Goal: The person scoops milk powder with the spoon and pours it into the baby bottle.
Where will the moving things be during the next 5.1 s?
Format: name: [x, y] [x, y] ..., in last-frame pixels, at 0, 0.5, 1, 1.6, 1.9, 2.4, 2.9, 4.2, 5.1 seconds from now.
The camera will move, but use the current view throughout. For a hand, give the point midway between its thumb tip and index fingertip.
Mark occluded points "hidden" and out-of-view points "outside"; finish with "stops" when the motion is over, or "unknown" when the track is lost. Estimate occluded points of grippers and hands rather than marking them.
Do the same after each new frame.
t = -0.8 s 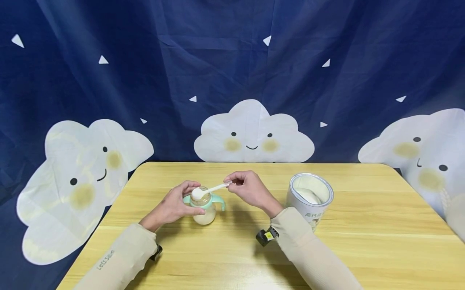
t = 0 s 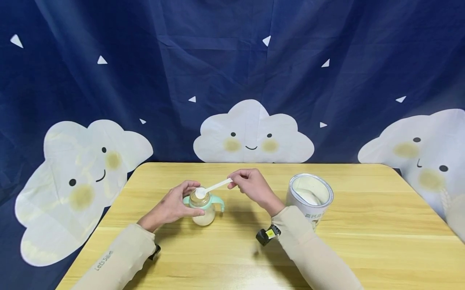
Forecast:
white plastic measuring spoon: [216, 186] [222, 179] [239, 174] [263, 170] [275, 171] [293, 171] [306, 172] [315, 182] [308, 188]
left hand: [201, 199] [205, 189] [216, 186] [231, 185] [239, 184] [253, 186] [264, 188] [295, 191] [301, 193]
right hand: [228, 179] [239, 173] [256, 167] [281, 164] [293, 166] [313, 167] [325, 166] [332, 178] [313, 183]

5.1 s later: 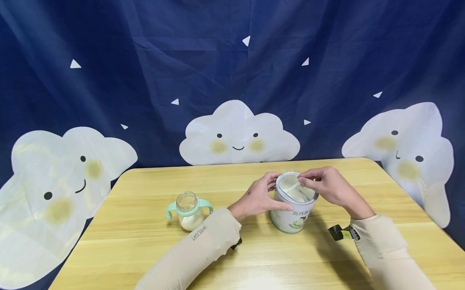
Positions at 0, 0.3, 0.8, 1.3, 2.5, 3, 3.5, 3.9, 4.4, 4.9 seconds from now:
white plastic measuring spoon: [294, 186] [293, 188] [301, 190] [304, 182] [309, 177] [310, 172] [298, 168] [289, 165] [277, 164] [262, 164]
left hand: [287, 191] [287, 191] [287, 191] [287, 191] [253, 182] [241, 182] [230, 183] [221, 181] [209, 181] [199, 184]
right hand: [299, 181] [297, 187] [303, 185] [317, 173] [325, 171] [324, 164] [316, 160] [306, 158] [293, 157] [279, 155]

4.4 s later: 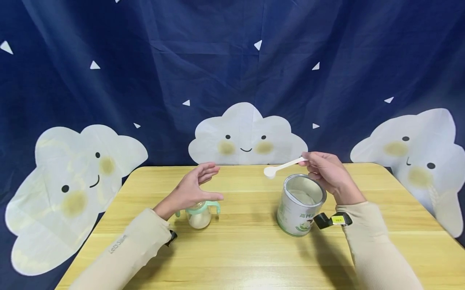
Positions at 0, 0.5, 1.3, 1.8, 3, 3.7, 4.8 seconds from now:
white plastic measuring spoon: [286, 165] [271, 165] [246, 168] [232, 171] [210, 181] [208, 189] [207, 190]
left hand: [218, 180] [208, 183] [198, 191] [197, 195] [197, 205] stops
right hand: [302, 159] [287, 157] [262, 159] [246, 161] [224, 173] [219, 181] [221, 184]

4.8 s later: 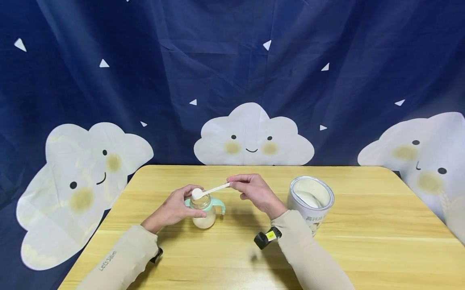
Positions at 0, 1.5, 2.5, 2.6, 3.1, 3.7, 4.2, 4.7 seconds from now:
white plastic measuring spoon: [213, 190] [242, 177] [275, 173] [276, 173] [286, 173] [297, 174] [308, 174] [316, 174]
left hand: [203, 203] [217, 191] [233, 187] [234, 187] [241, 187] [253, 187] [263, 189] [275, 190]
right hand: [227, 184] [257, 168] [292, 165] [294, 165] [303, 166] [315, 166] [326, 166] [334, 168]

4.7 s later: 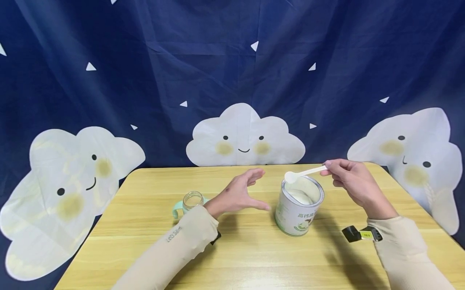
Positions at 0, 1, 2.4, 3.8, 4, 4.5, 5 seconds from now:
white plastic measuring spoon: [306, 172] [307, 183] [302, 193] [310, 185] [310, 186] [312, 178] [310, 175]
left hand: [266, 189] [287, 193] [297, 196] [296, 195] [296, 195] [295, 195] [288, 193]
right hand: [323, 166] [319, 181] [301, 191] [323, 173] [323, 173] [325, 166] [325, 164]

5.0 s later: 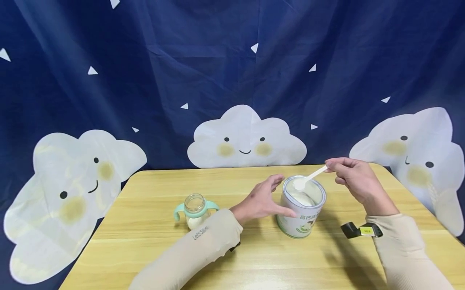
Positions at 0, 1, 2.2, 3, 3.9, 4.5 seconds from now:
white plastic measuring spoon: [311, 176] [296, 175] [276, 173] [263, 173] [242, 177] [234, 178]
left hand: [290, 194] [271, 190] [247, 183] [230, 182] [208, 189] [199, 196]
right hand: [327, 165] [311, 163] [292, 163] [277, 163] [257, 167] [249, 168]

